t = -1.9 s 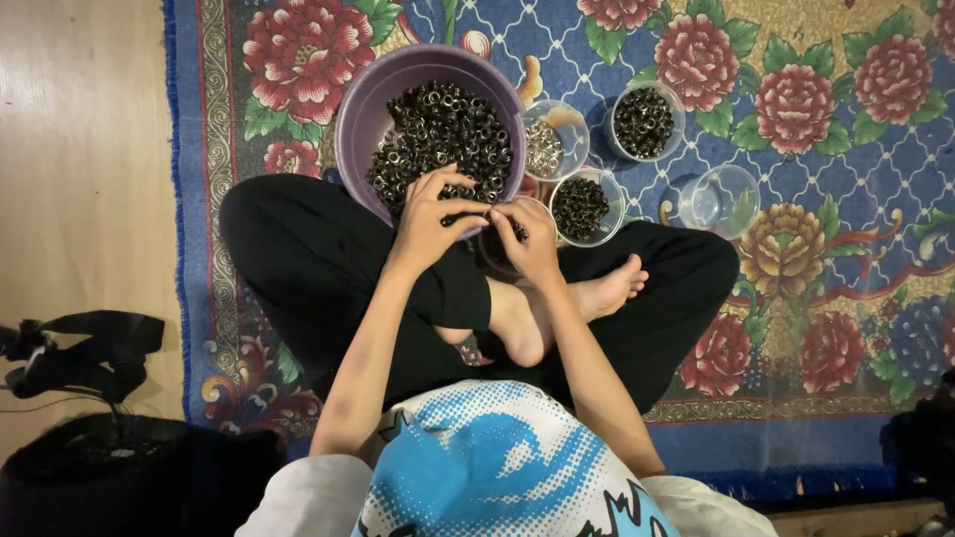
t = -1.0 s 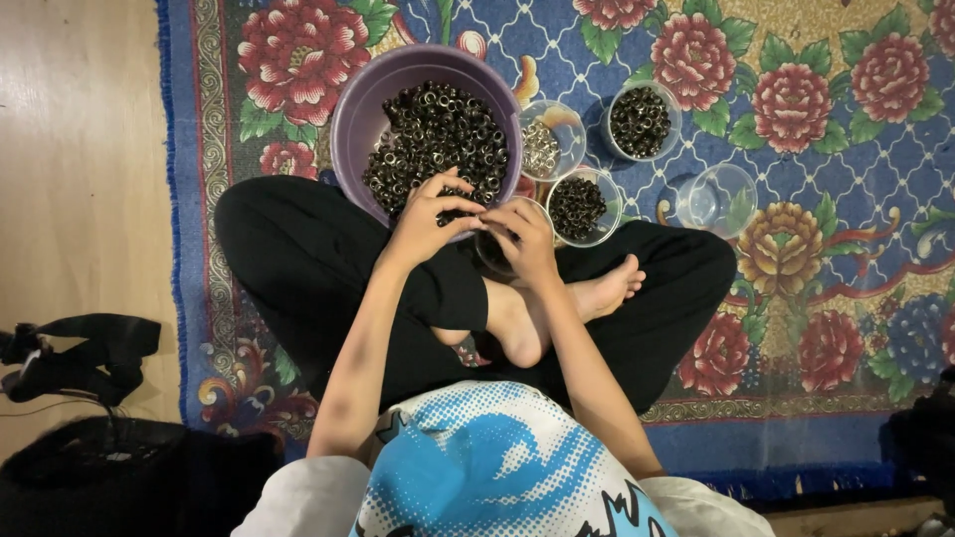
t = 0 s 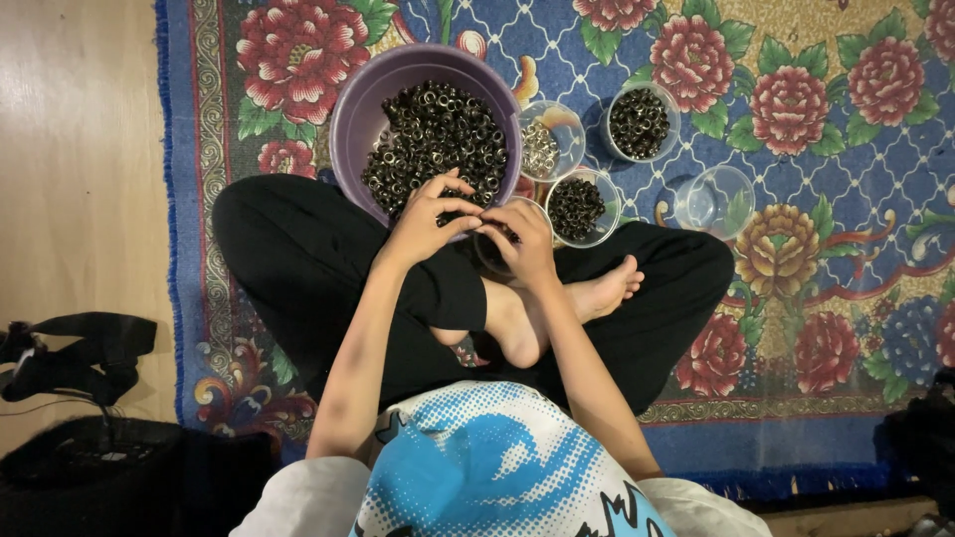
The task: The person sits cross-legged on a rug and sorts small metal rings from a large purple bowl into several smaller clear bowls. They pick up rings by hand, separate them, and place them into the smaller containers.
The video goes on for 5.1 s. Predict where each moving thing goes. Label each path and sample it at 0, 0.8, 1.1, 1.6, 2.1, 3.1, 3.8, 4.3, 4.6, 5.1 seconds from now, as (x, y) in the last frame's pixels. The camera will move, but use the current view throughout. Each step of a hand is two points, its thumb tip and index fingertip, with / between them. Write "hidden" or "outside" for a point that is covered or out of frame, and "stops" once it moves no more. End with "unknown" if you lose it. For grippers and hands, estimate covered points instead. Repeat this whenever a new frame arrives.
small dark metal ring: (482, 218) (484, 218) (484, 218) (482, 217) (517, 201) hidden hidden hidden hidden hidden
small dark metal ring: hidden hidden hidden hidden hidden (486, 212) (543, 212) hidden hidden hidden
left hand: (482, 223)/(483, 218) (482, 226)/(483, 216) (482, 225)/(482, 216) (477, 214)/(478, 216) (466, 205)/(467, 199) (481, 213)/(483, 208) (471, 199)/(478, 190) (477, 209)/(485, 194) (425, 175)/(410, 152) (427, 154)/(415, 140)
right hand: (477, 225)/(481, 214) (479, 225)/(485, 213) (478, 225)/(487, 214) (480, 225)/(493, 213) (523, 203)/(519, 206) (486, 215)/(490, 209) (541, 203)/(545, 217) (485, 214)/(487, 207) (528, 202)/(512, 222) (505, 206)/(497, 221)

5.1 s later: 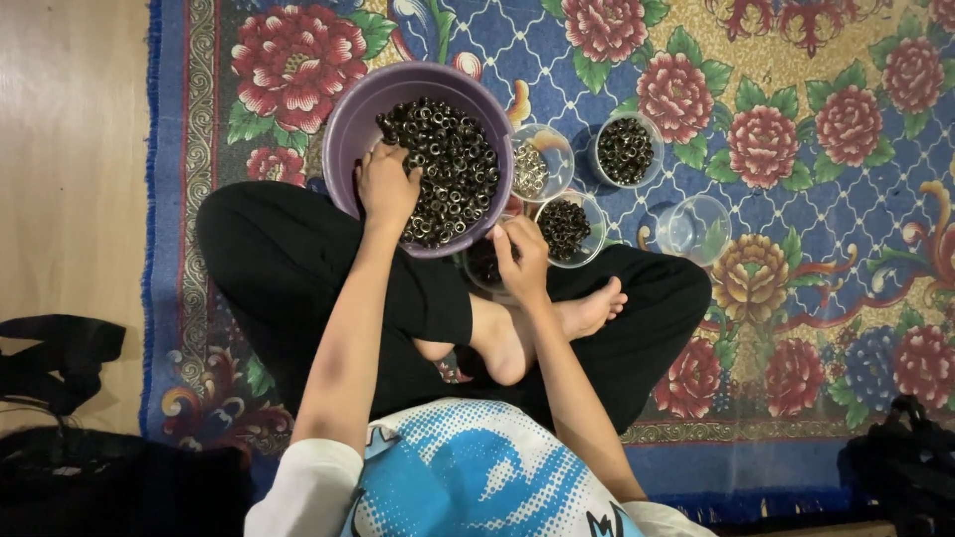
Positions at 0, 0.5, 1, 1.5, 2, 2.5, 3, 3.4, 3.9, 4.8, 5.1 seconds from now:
small dark metal ring: hidden (464, 182) (484, 218) (534, 187) hidden hidden hidden hidden hidden hidden hidden
clump of dark metal rings: hidden hidden hidden hidden (478, 218) (478, 216) (480, 218) (554, 202) hidden hidden hidden
left hand: (419, 169)/(407, 155) (465, 186)/(465, 177) (480, 226)/(482, 215) (469, 200)/(464, 185) (482, 221)/(474, 215) (479, 221)/(468, 212) (484, 225)/(474, 214) (532, 172)/(532, 169) (459, 190)/(454, 188) (458, 191)/(460, 180) (458, 192)/(463, 177)
right hand: (496, 224)/(488, 238) (491, 220)/(491, 209) (483, 220)/(487, 218) (535, 189)/(539, 178) (476, 226)/(482, 204) (480, 224)/(489, 214) (481, 224)/(487, 215) (553, 205)/(561, 197) (502, 230)/(499, 222) (461, 214)/(476, 190) (463, 202)/(473, 188)

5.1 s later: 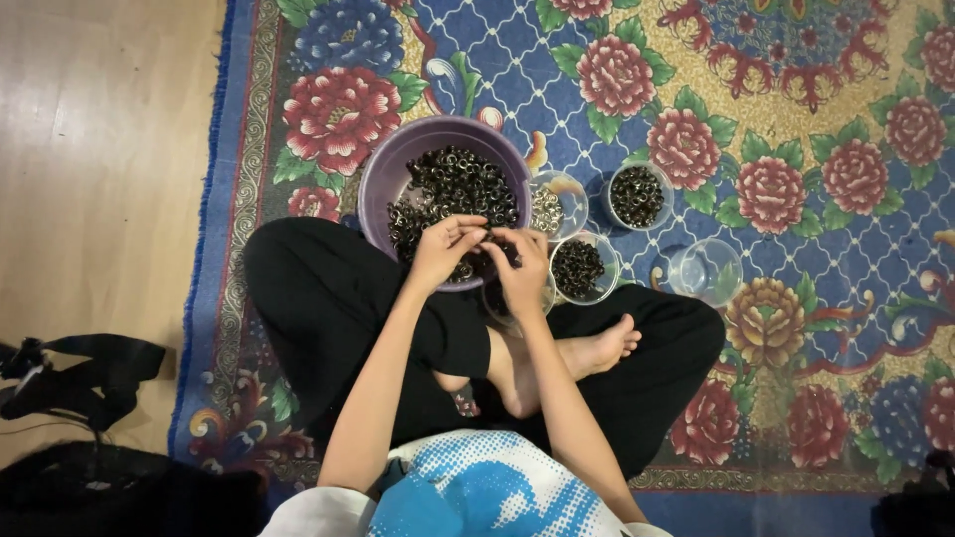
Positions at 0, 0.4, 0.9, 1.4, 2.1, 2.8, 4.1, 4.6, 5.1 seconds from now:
small silver metal ring: hidden hidden hidden hidden hidden hidden (485, 218) (488, 216) (565, 200)
left hand: (480, 233)/(485, 219) (488, 245)/(489, 221) (489, 240)/(491, 221) (436, 204)/(449, 191) (420, 207)/(420, 205) (423, 205)/(425, 205) (474, 220)/(471, 203) (481, 223)/(484, 207) (470, 225)/(464, 206)
right hand: (485, 242)/(494, 230) (502, 249)/(515, 246) (498, 247)/(509, 228) (537, 235)/(542, 229) (529, 261)/(542, 234) (524, 259)/(534, 231) (489, 229)/(497, 209) (490, 223)/(490, 213) (564, 221)/(564, 196)

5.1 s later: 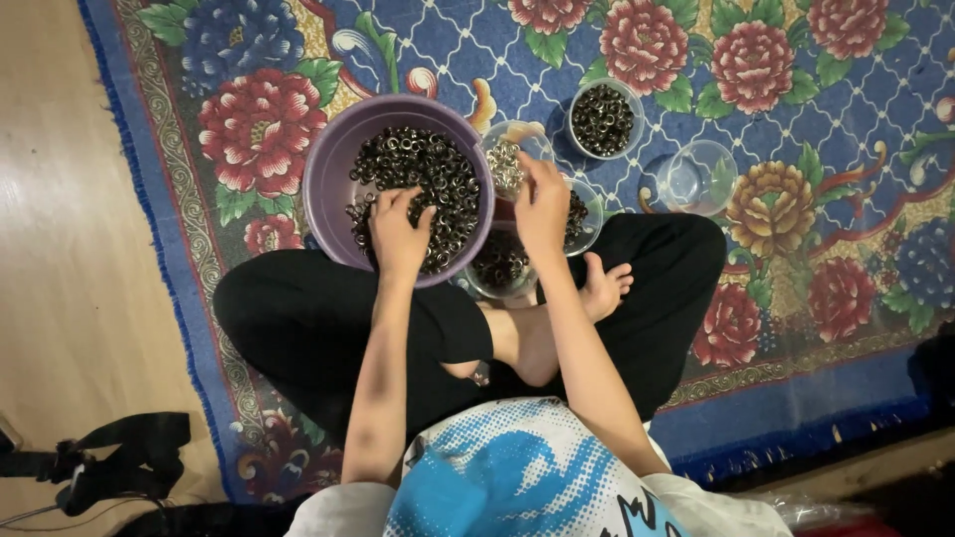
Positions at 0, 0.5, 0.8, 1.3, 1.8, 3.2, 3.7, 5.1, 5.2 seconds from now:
left hand: (431, 211)/(419, 193) (379, 203)/(380, 186) (395, 206)/(370, 197) (381, 183)/(377, 202) (348, 174)/(357, 169) (386, 195)/(392, 170) (402, 198)/(402, 201) (422, 210)/(412, 206) (422, 208)/(414, 206)
right hand: (526, 180)/(518, 155) (488, 205)/(480, 181) (434, 224)/(430, 201) (407, 191)/(424, 176) (407, 148)/(393, 144) (481, 174)/(485, 173) (491, 197)/(484, 177) (467, 222)/(456, 210) (467, 222)/(456, 211)

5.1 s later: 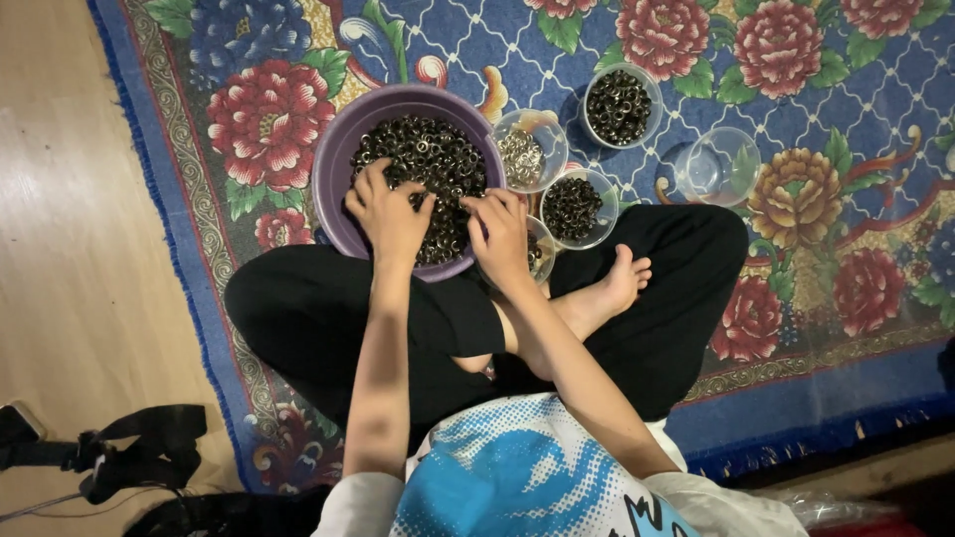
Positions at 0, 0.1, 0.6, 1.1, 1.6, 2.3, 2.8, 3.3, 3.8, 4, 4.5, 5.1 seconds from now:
small silver metal ring: hidden hidden hidden hidden hidden (437, 188) (452, 195) (452, 193) (453, 192) (456, 192) (512, 170) hidden
left hand: (430, 202)/(420, 197) (430, 199)/(422, 197) (422, 194)/(419, 196) (443, 196)/(443, 198) (419, 187)/(416, 187) (435, 190)/(431, 193) (443, 194)/(446, 195) (443, 195)/(450, 195) (446, 190)/(449, 200) (450, 193)/(453, 204) (444, 193)/(450, 196) (452, 197)/(452, 198)
right hand: (476, 213)/(464, 201) (476, 213)/(465, 202) (477, 212)/(466, 201) (455, 204)/(454, 187) (452, 208)/(454, 205) (461, 206)/(462, 204) (463, 199)/(462, 193) (465, 198)/(464, 191) (463, 197)/(462, 192) (464, 197)/(461, 194) (510, 173)/(509, 165) (459, 203)/(462, 192)

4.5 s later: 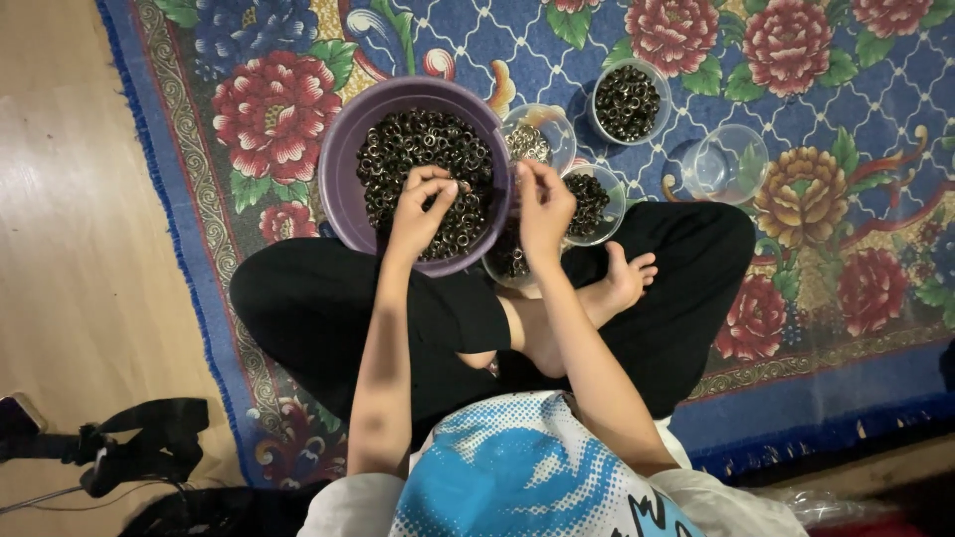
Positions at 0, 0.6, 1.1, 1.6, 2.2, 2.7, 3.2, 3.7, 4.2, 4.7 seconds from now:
small dark metal ring: (461, 186) (467, 191) (470, 194) (476, 196) (578, 180) (578, 182) hidden hidden hidden hidden
left hand: (454, 187)/(459, 191) (461, 192)/(461, 192) (467, 199)/(463, 199) (471, 196)/(479, 190) (479, 207)/(474, 205) (445, 196)/(440, 182) (442, 195)/(444, 192) (426, 186)/(428, 178) (459, 201)/(463, 195) (452, 199)/(458, 204)
right hand: (520, 168)/(520, 160) (469, 197)/(472, 186) (472, 198)/(472, 190) (472, 199)/(481, 198) (583, 186)/(577, 175) (577, 184)/(576, 177) (517, 196)/(514, 185) (468, 203)/(469, 190) (460, 202)/(473, 196) (472, 194)/(479, 189)

